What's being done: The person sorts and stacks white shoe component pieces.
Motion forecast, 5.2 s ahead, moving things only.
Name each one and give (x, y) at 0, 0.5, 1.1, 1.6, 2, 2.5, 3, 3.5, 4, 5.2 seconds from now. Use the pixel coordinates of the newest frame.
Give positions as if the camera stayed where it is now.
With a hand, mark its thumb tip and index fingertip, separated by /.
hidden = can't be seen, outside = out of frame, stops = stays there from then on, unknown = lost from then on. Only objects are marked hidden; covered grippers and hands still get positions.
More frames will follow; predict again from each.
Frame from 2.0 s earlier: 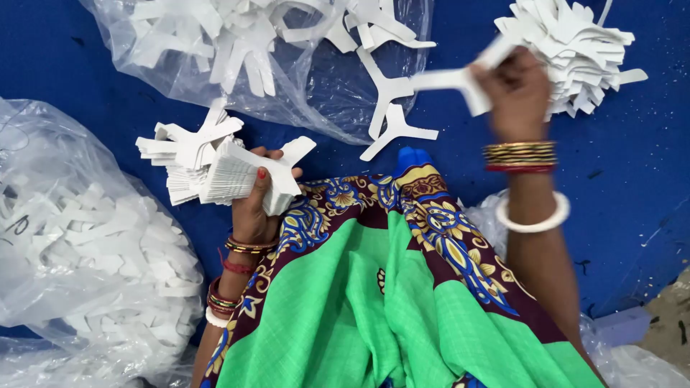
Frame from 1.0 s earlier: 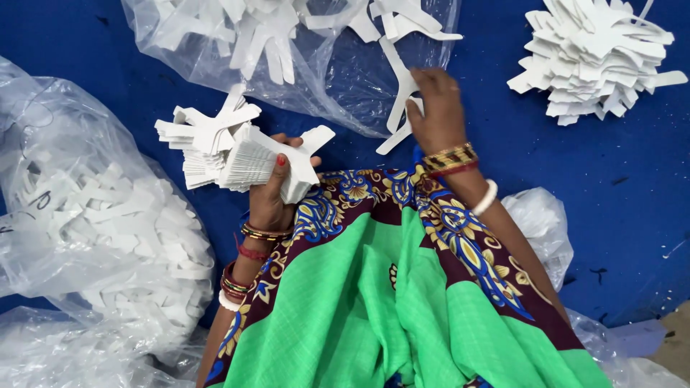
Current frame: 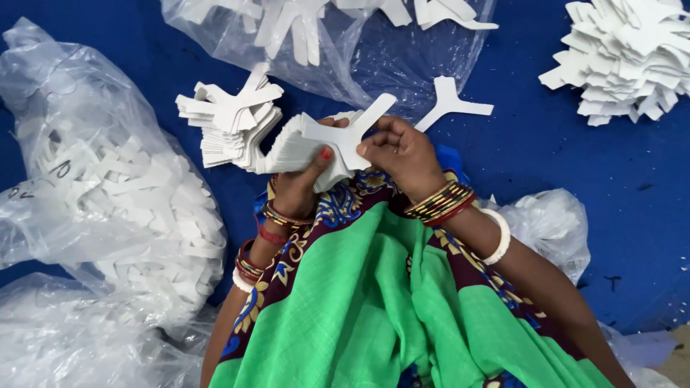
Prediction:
thick stack of white Y-shaped pieces: (318, 147) (307, 147) (307, 146) (309, 139) (304, 146) (298, 148) (300, 147) (306, 146) (316, 152) (326, 159)
white Y-shaped piece: (447, 103) (455, 100) (472, 80) (334, 138) hidden hidden hidden hidden hidden hidden
white Y-shaped piece: hidden hidden hidden hidden (449, 14) (428, 70) (440, 72) (400, 114) (343, 151) hidden
white Y-shaped piece: hidden hidden hidden hidden hidden (447, 64) (439, 72) (428, 84) (428, 84) (350, 165)
left hand: (330, 151)/(330, 121) (316, 150)/(319, 127) (316, 147)/(323, 126) (317, 146)/(325, 121) (314, 150)/(317, 129) (313, 151)/(315, 129) (317, 151)/(319, 128) (320, 149)/(326, 126) (334, 159)/(334, 129) (341, 176)/(344, 141)
right hand: (364, 148)/(366, 127) (438, 112)/(455, 89) (455, 113)/(456, 84) (349, 158)/(337, 143) (428, 50)/(422, 29) (444, 105)/(431, 84) (457, 99)/(447, 65) (411, 96)/(399, 86) (338, 148)/(345, 133) (358, 153)/(369, 142)

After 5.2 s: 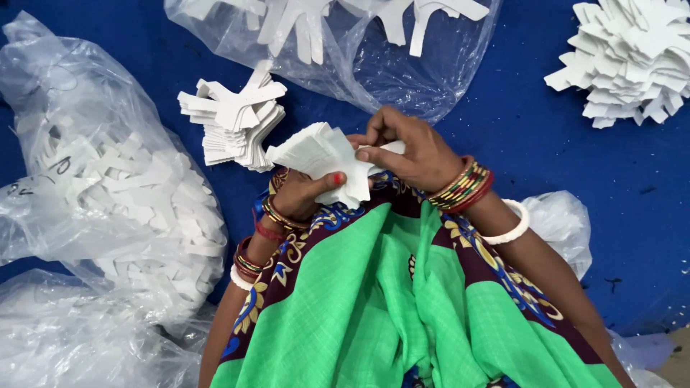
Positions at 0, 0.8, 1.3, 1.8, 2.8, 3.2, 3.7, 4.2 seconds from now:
thick stack of white Y-shaped pieces: (329, 160) (317, 152) (316, 154) (316, 153) (319, 153) (323, 153) (319, 149) (304, 145)
white Y-shaped piece: hidden (439, 51) (447, 69) (687, 66) hidden hidden hidden hidden
white Y-shaped piece: hidden (462, 43) (462, 43) (462, 43) (373, 161) (359, 154) hidden hidden
left hand: (343, 177)/(347, 142) (329, 159)/(335, 141) (329, 160)/(334, 143) (326, 158)/(331, 141) (344, 163)/(356, 138) (343, 167)/(345, 136) (328, 152)/(338, 131) (325, 146)/(323, 125)
right hand: (362, 153)/(372, 144) (446, 84)/(455, 61) (435, 58)/(439, 46) outside (397, 127)/(394, 119) (379, 126)/(383, 121) (383, 109)/(391, 103) (430, 53)/(432, 54)

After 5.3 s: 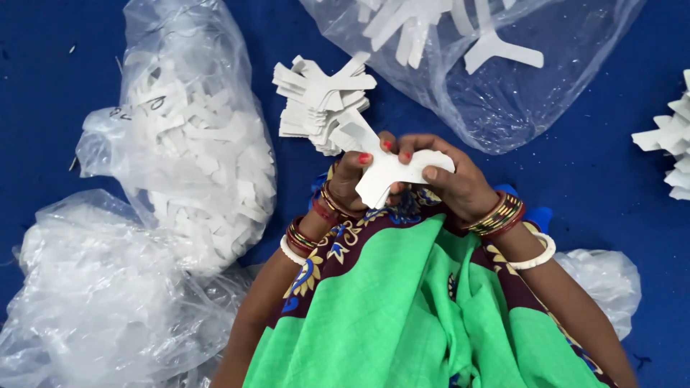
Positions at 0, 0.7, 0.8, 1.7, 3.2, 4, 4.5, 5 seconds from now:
thick stack of white Y-shaped pieces: (386, 164) (356, 115) (324, 95) (284, 89) stops
loose bunch of white Y-shaped pieces: hidden hidden hidden (472, 2) (561, 83) (572, 74) stops
white Y-shaped piece: hidden hidden hidden hidden hidden (500, 136) outside outside
left hand: (366, 155)/(387, 150) (346, 134)/(344, 107) (318, 109)/(309, 80) (366, 113)/(345, 82) (452, 109)/(467, 67) (456, 126)/(480, 108) (428, 123)/(453, 117) (440, 139)/(458, 131)
right hand: (428, 169)/(404, 147) (377, 153)/(390, 103) (379, 159)/(393, 94) (457, 38)/outside (529, 121)/(541, 109) (489, 152)/(487, 146) outside (623, 65)/(638, 54)

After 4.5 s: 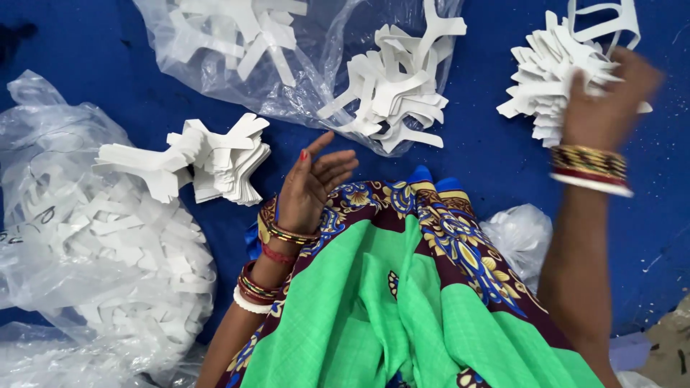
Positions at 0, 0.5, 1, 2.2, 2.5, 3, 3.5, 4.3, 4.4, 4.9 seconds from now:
white Y-shaped piece: (591, 70) (567, 80) stops
thin stack of white Y-shaped pieces: hidden (434, 39) (309, 163) (307, 165) (314, 162) (295, 159) (289, 157) (287, 163) stops
white Y-shaped piece: hidden hidden hidden (399, 84) (396, 100) (297, 158) hidden hidden hidden hidden
white Y-shaped piece: hidden hidden hidden hidden hidden (395, 79) (402, 103) (289, 162) hidden hidden
left hand: (303, 152)/(329, 135) (321, 161)/(338, 146) (297, 149)/(316, 132) (297, 151)/(316, 137) (304, 148)/(323, 133) (280, 154)/(298, 146) (282, 154)/(291, 148) (268, 156)/(288, 160) stops
right hand: (572, 82)/(605, 57) (443, 47)/(451, 34) (384, 96)/(395, 102) (400, 84)/(411, 94) (401, 110)/(401, 117) (373, 117)/(386, 132) (416, 120)/(421, 112) (384, 95)/(402, 81) (379, 88)/(399, 66) (452, 92)/(452, 81)

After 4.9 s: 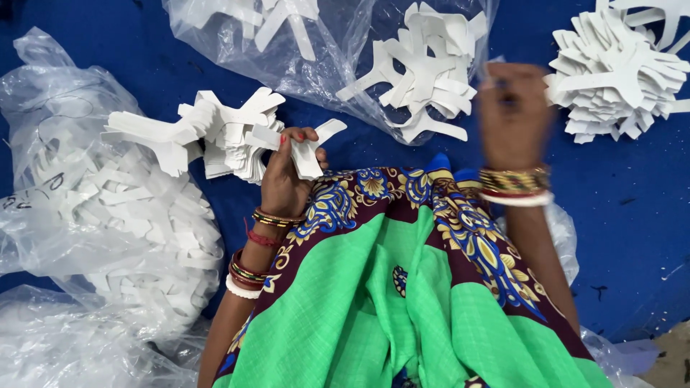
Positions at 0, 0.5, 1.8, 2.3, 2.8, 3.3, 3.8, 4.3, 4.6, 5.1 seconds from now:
thin stack of white Y-shaped pieces: (300, 143) (304, 144) (330, 158) (336, 168) (333, 159) (323, 152) stops
white Y-shaped piece: hidden hidden (446, 29) (455, 25) (407, 86) (340, 121) (482, 110) (575, 82) stops
white Y-shaped piece: hidden hidden hidden hidden hidden hidden hidden (428, 80) (432, 71) (646, 50)
left hand: (282, 136)/(301, 141) (287, 135)/(308, 140) (304, 142)/(332, 143) (323, 150)/(343, 139) (324, 158)/(338, 153) (322, 148)/(325, 116) (329, 155)/(335, 118) (312, 143)/(331, 132) stops
right hand: (488, 83)/(490, 71) (463, 80)/(473, 71) (402, 72)/(419, 73) (436, 54)/(449, 45) (434, 96)/(439, 82) (381, 149)/(356, 125) (475, 108)/(479, 93) (478, 94)/(468, 77) (430, 66)/(430, 65) (646, 72)/(669, 66)

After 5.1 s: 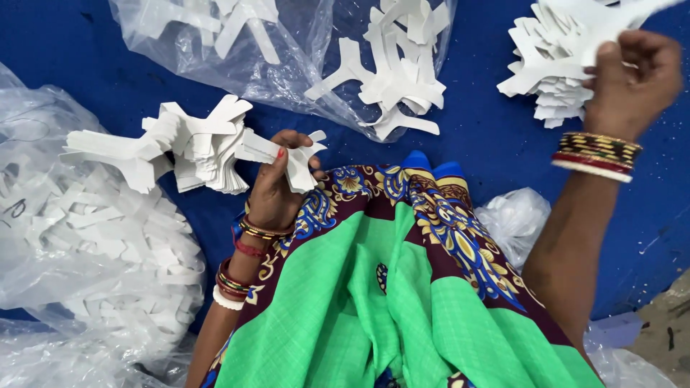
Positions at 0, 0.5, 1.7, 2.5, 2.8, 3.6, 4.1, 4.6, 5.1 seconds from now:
thin stack of white Y-shaped pieces: (291, 157) (293, 157) (291, 158) (287, 157) (286, 155) (301, 153) (309, 149) (294, 151) (291, 153)
white Y-shaped piece: (602, 27) (587, 58) (587, 58) hidden hidden hidden hidden hidden hidden
white Y-shaped piece: (423, 84) (412, 79) (471, 73) (588, 52) (588, 52) hidden hidden hidden hidden
white Y-shaped piece: hidden hidden hidden hidden (406, 63) (415, 112) (319, 141) (299, 146) hidden
left hand: (280, 149)/(295, 134) (282, 149)/(298, 133) (278, 151)/(293, 137) (277, 149)/(294, 137) (276, 148)/(291, 135) (295, 143)/(313, 128) (300, 148)/(325, 120) (284, 143)/(296, 136) (283, 147)/(293, 144)
right hand: (604, 48)/(625, 41) (411, 97)/(421, 76) (485, 55)/(490, 39) (399, 97)/(405, 79) (408, 90)/(395, 68) (427, 117)/(421, 99) (327, 145)/(326, 122) (386, 81)/(393, 79) (373, 76)/(388, 69)

